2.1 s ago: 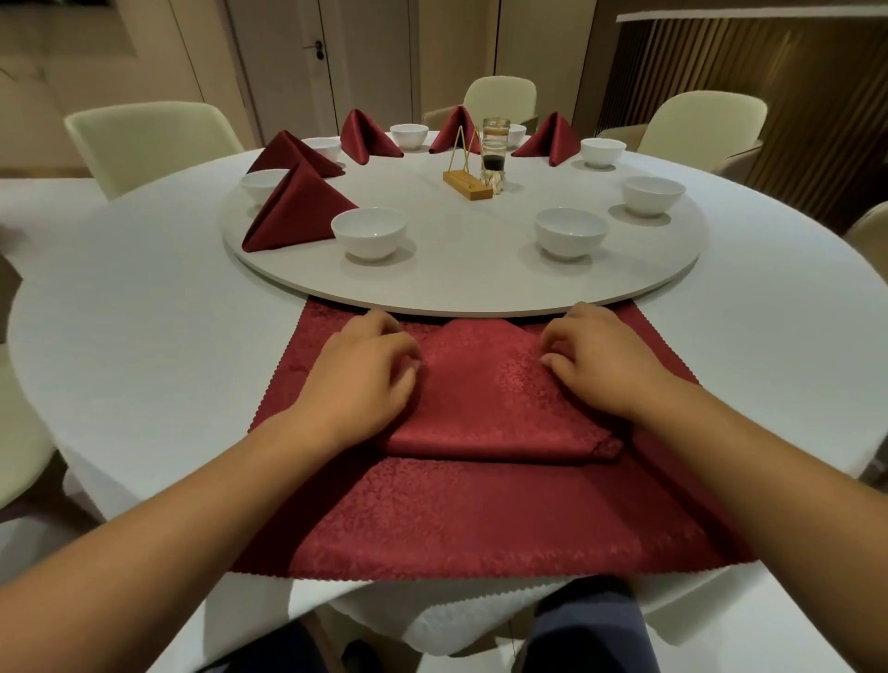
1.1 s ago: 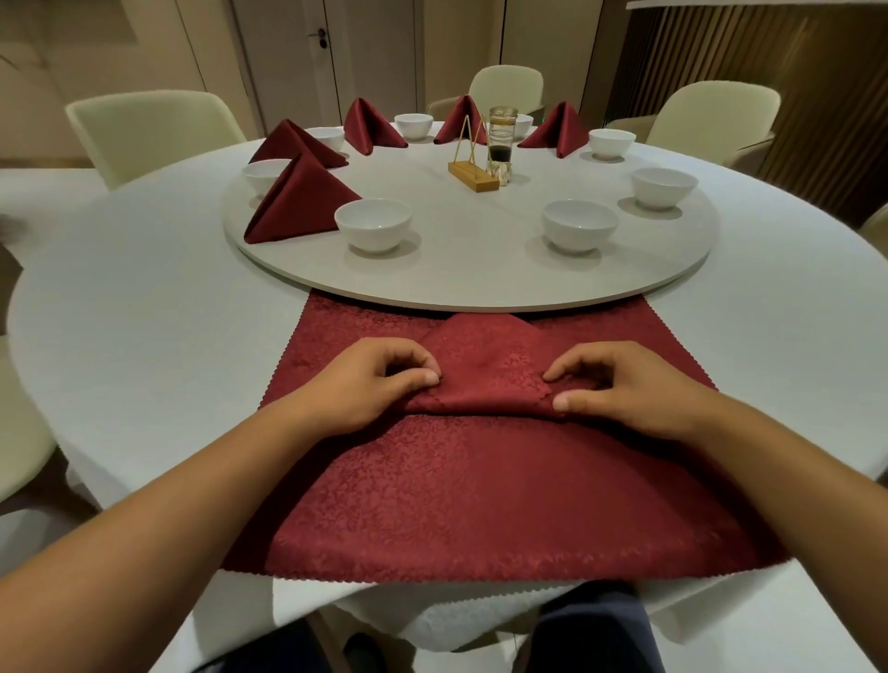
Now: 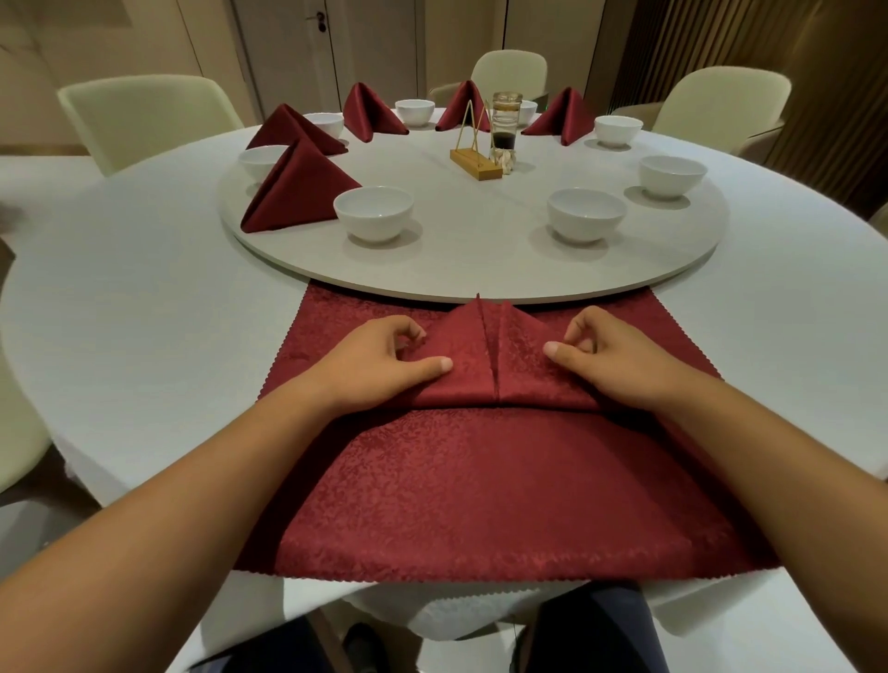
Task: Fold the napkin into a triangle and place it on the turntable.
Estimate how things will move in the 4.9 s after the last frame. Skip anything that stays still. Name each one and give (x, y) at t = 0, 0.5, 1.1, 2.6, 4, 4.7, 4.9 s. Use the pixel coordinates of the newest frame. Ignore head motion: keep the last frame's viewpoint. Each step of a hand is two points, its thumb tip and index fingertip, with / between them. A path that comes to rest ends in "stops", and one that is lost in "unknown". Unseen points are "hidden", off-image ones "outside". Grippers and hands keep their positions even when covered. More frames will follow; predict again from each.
red cloth napkin: (493, 364) (493, 431) (486, 437) (508, 435) (482, 435) stops
left hand: (454, 367)/(431, 350) (438, 404)/(410, 403) (435, 415)/(408, 412) (499, 474)/(499, 403) (464, 542)/(477, 453) (349, 501)/(337, 400) (428, 452)/(450, 375)
right hand: (544, 347)/(567, 347) (562, 429)/(561, 426) (553, 423)/(545, 428) (549, 530)/(539, 447) (483, 529)/(475, 482) (488, 522)/(481, 500) (498, 536)/(478, 487)

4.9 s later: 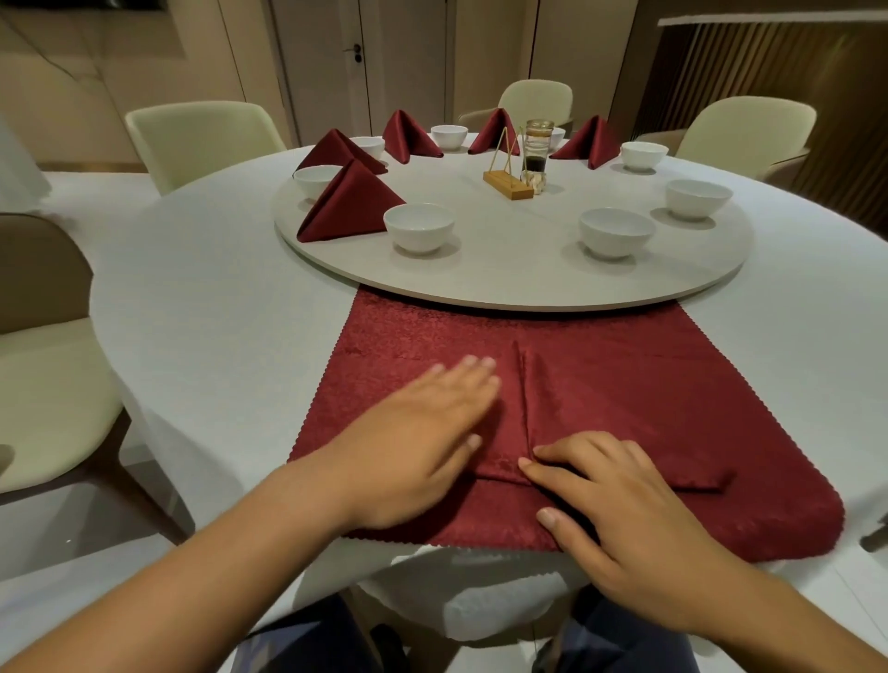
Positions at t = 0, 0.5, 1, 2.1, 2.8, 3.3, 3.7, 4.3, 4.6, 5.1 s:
red cloth napkin: (527, 420) (553, 423) (553, 419) (554, 411) (536, 409) (507, 410) (515, 420) (541, 424) (515, 418) (535, 426)
left hand: (482, 430)/(500, 366) (536, 400)/(539, 356) (537, 382)/(532, 371) (533, 480)/(555, 450) (512, 425)/(529, 433) (479, 375)/(429, 345) (489, 377)/(451, 331) (542, 418)/(533, 369) (524, 445)/(515, 380) (530, 447)/(512, 379)
right hand: (543, 509)/(522, 469) (546, 527)/(524, 471) (546, 517)/(521, 466) (670, 465)/(665, 470) (583, 447)/(564, 353) (543, 388)/(533, 382) (555, 411)/(536, 384) (549, 411)/(524, 389) (528, 472)/(511, 420) (587, 484)/(564, 413)

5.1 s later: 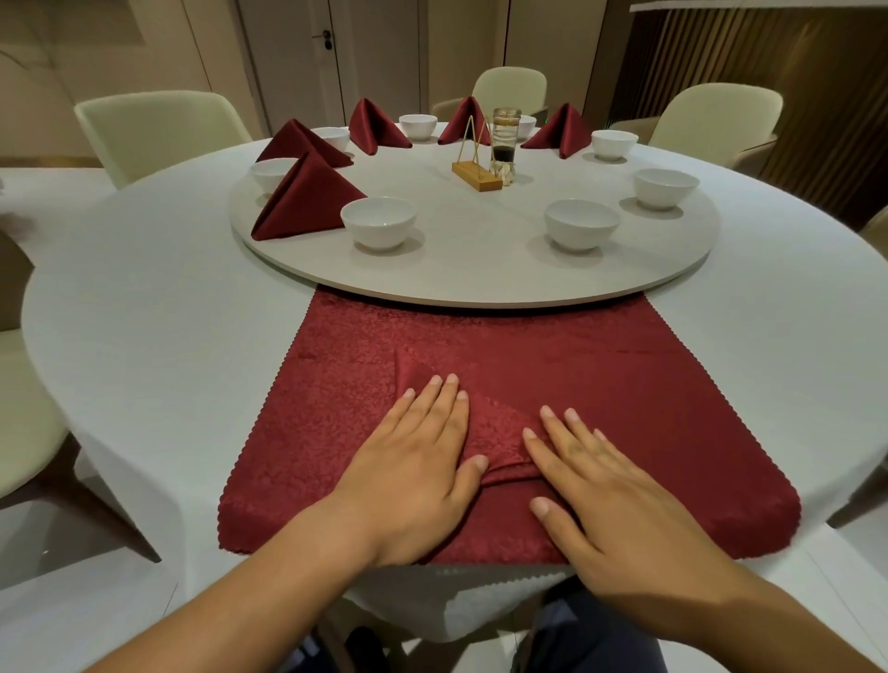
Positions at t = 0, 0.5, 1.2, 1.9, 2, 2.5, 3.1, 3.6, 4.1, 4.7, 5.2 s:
red cloth napkin: (488, 433) (469, 435) (485, 430) (491, 425) (486, 429) (458, 431) (452, 421) (496, 424) (499, 425) (490, 243) (488, 246)
left hand: (483, 455)/(468, 382) (417, 383)/(406, 338) (480, 479)/(489, 409) (487, 471)/(487, 395) (483, 438)/(483, 382) (424, 385)/(407, 337) (425, 399)/(431, 395) (471, 383)/(479, 330) (500, 366)/(487, 336) (501, 186)/(491, 171) (487, 190)/(487, 179)
right hand: (538, 494)/(519, 418) (545, 496)/(517, 424) (570, 466)/(557, 445) (538, 465)/(519, 400) (501, 503)/(483, 411) (499, 504)/(482, 421) (468, 469)/(481, 455) (499, 390)/(519, 376) (494, 348)/(477, 331) (503, 182)/(509, 179) (496, 185)/(497, 188)

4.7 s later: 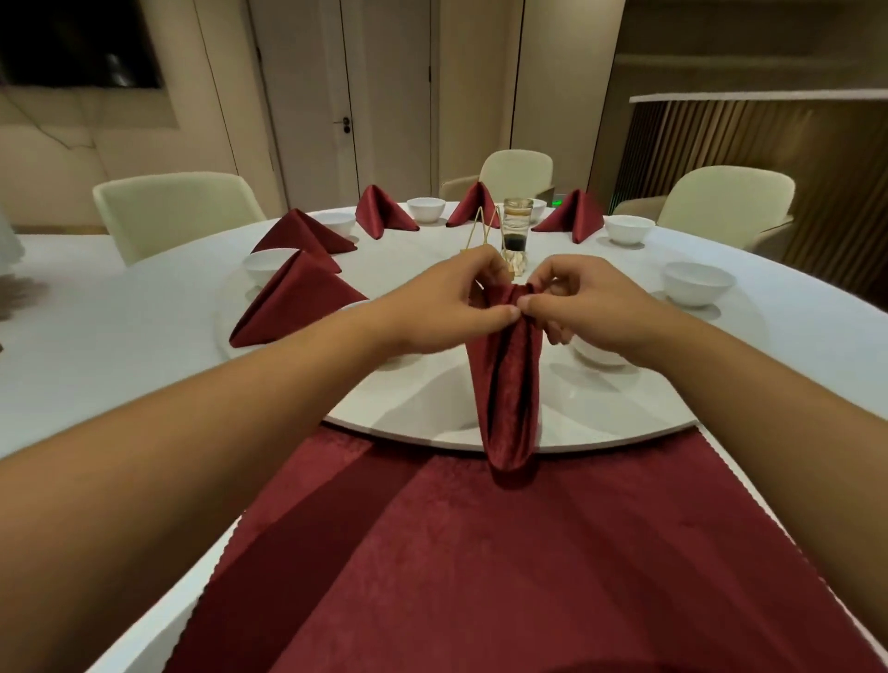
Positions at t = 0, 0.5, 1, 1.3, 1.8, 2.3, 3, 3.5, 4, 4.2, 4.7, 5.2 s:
red cloth napkin: (505, 375) (503, 364) (503, 369) (497, 350) (494, 344) (292, 318) stops
left hand: (520, 313)/(507, 293) (501, 303)/(500, 288) (502, 321)/(499, 285) (499, 379)/(474, 346) (509, 468)/(499, 402) (503, 471)/(490, 405) (504, 486)/(501, 417) (445, 477)/(446, 424) (496, 485)/(499, 423) (469, 488)/(455, 429) (494, 462)/(493, 406) (467, 452)/(442, 399)
right hand: (521, 305)/(529, 301) (511, 296)/(512, 298) (507, 298)/(512, 298) (528, 341)/(528, 340) (521, 460)/(499, 411) (534, 467)/(519, 412) (520, 485)/(506, 420) (577, 474)/(586, 411) (532, 511)/(533, 423) (583, 471)/(584, 411) (544, 489)/(533, 420) (570, 447)/(562, 402)

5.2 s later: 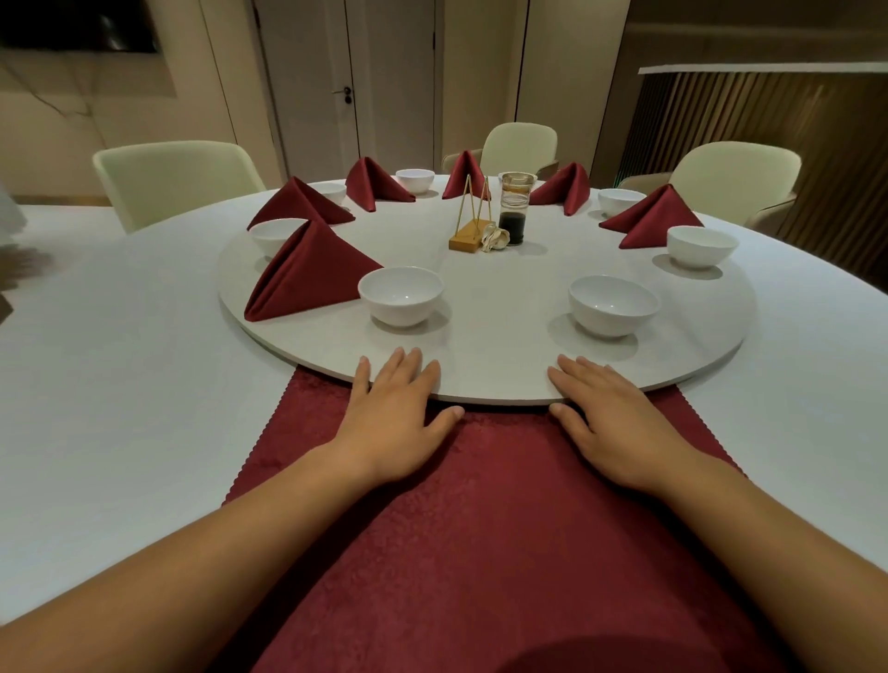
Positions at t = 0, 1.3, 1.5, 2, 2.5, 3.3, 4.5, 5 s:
red cloth napkin: (497, 520) (497, 520) (497, 520) (498, 522) (500, 547) (474, 547) (468, 526) (471, 533)
round white turntable: (487, 278) (483, 297) stops
left hand: (457, 403)/(436, 357) outside/(491, 556) outside/(489, 552) outside/(481, 570) outside (376, 552)/(355, 562) (449, 573)/(445, 486) (443, 557)/(437, 482)
right hand: (555, 401)/(549, 361) outside/(602, 647) outside/(609, 667) outside outside/(604, 661) (550, 616)/(552, 579) (498, 637)/(492, 548) outside/(492, 537)

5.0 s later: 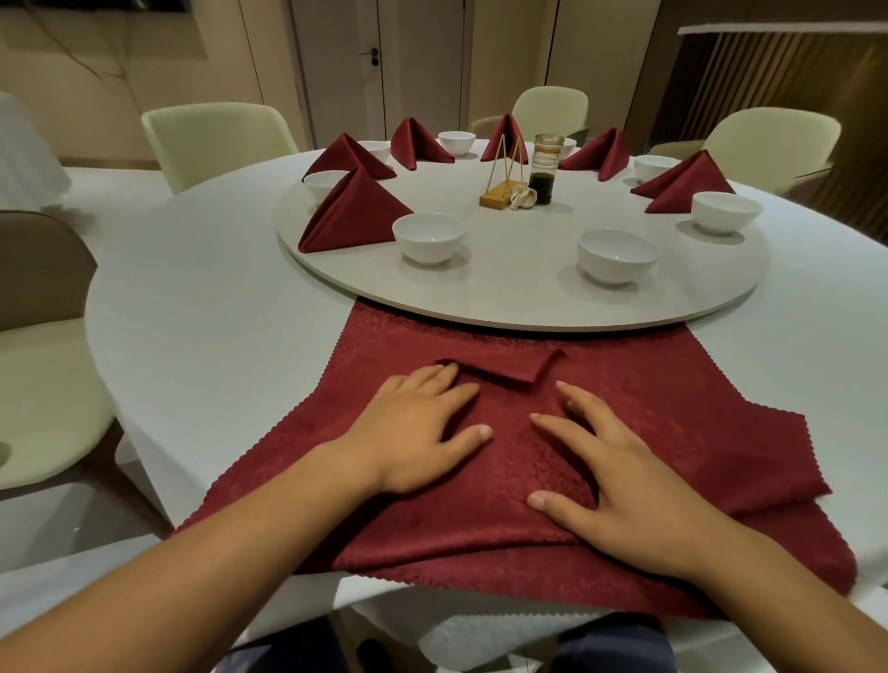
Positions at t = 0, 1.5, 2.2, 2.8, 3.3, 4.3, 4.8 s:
red cloth napkin: (499, 444) (501, 405) (522, 409) (516, 424) (514, 424) (552, 429) (518, 418)
left hand: (488, 426)/(480, 381) (523, 481)/(506, 460) (451, 465)/(477, 453) (510, 452)/(493, 398) (500, 424)/(502, 375) (556, 434)/(552, 379) (622, 464)/(607, 403)
right hand: (533, 500)/(527, 411) (555, 480)/(543, 436) (650, 513)/(637, 506) (566, 482)/(559, 419) (522, 466)/(531, 404) (719, 477)/(724, 425) (716, 475)/(705, 430)

